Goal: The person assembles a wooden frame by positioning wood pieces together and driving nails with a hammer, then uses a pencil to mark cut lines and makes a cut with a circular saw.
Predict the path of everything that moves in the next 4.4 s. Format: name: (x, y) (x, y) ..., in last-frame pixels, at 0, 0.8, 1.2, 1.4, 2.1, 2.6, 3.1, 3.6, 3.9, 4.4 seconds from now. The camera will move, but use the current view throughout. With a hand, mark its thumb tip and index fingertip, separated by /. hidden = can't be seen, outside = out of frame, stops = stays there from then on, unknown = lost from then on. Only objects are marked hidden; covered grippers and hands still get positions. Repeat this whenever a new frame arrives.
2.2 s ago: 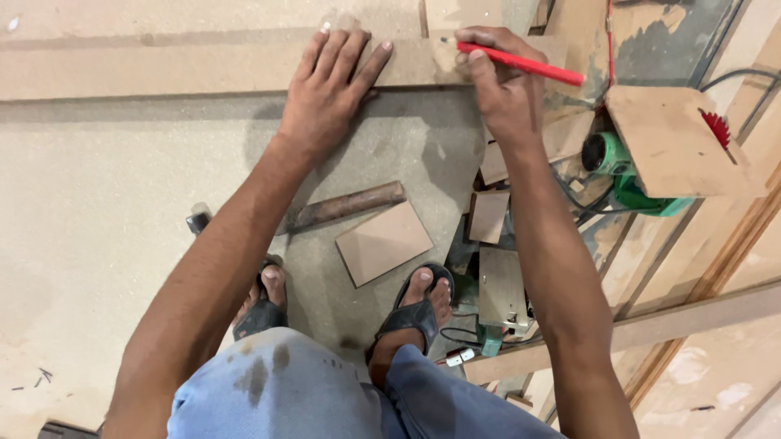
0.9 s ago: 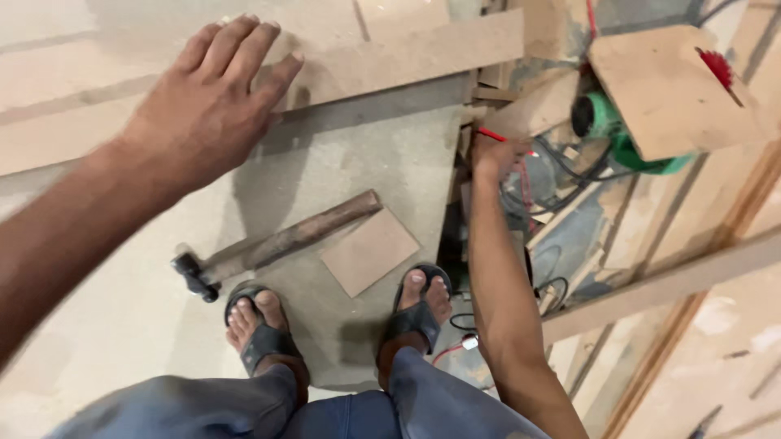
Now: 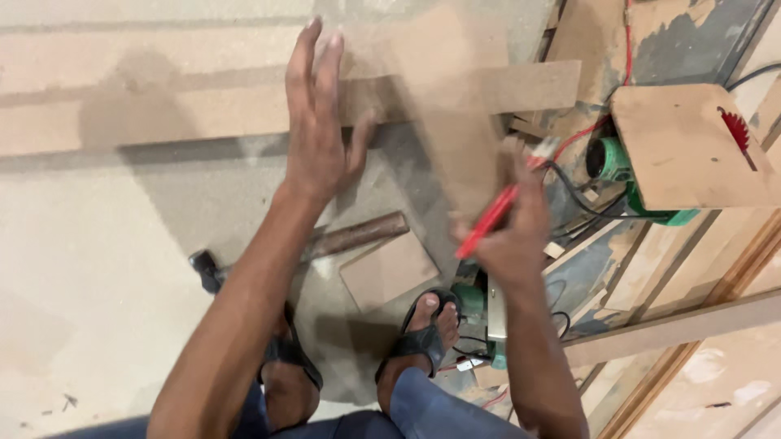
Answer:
red pencil: (500, 207) (421, 175) (421, 174) (427, 174) (479, 155) (443, 177) (452, 148) (461, 146) (441, 130) (458, 160)
short wide MDF board: (451, 116) (377, 87) (377, 84) (377, 85) (365, 91) (359, 96) (364, 98) (365, 100) (359, 101) (357, 103)
left hand: (379, 108)/(342, 49) (380, 127)/(383, 77) (377, 124)/(381, 74) (372, 123)/(377, 74) (375, 124)/(364, 77) stops
right hand: (453, 213)/(518, 149) (375, 196)/(424, 126) (376, 194)/(425, 125) (391, 184)/(428, 130) (456, 144)/(459, 128) (423, 169)/(426, 148) (429, 140)/(424, 120) (437, 142)/(431, 124) (422, 127)/(415, 103) (431, 157)/(426, 125)

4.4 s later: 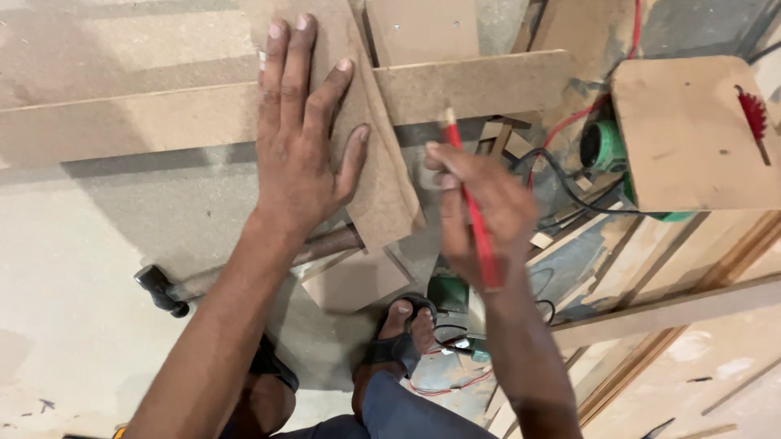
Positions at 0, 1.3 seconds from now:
red pencil: (471, 201) (178, 290)
long narrow MDF strip: (242, 115) (164, 139)
short wide MDF board: (339, 110) (414, 260)
left hand: (361, 126)/(344, 68) (318, 171)/(312, 107)
right hand: (435, 183)/(431, 147) (231, 281)/(213, 248)

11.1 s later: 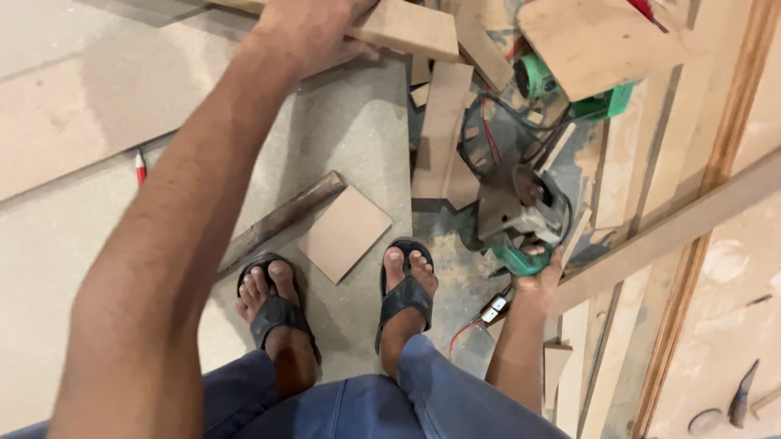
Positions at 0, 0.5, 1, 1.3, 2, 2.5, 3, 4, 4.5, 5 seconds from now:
long narrow MDF strip: hidden (321, 2) (247, 15) (259, 55) (214, 49) (215, 46) (213, 34) (201, 32) (196, 35) (190, 1)
green circular saw with metal base plate: (519, 217) (525, 129) stops
right hand: (561, 242)/(547, 234) (609, 273)/(598, 269) (356, 50)/outside (360, 52)/outside (323, 38)/outside (322, 40)/outside (314, 32)/outside (277, 43)/outside (297, 35)/outside outside

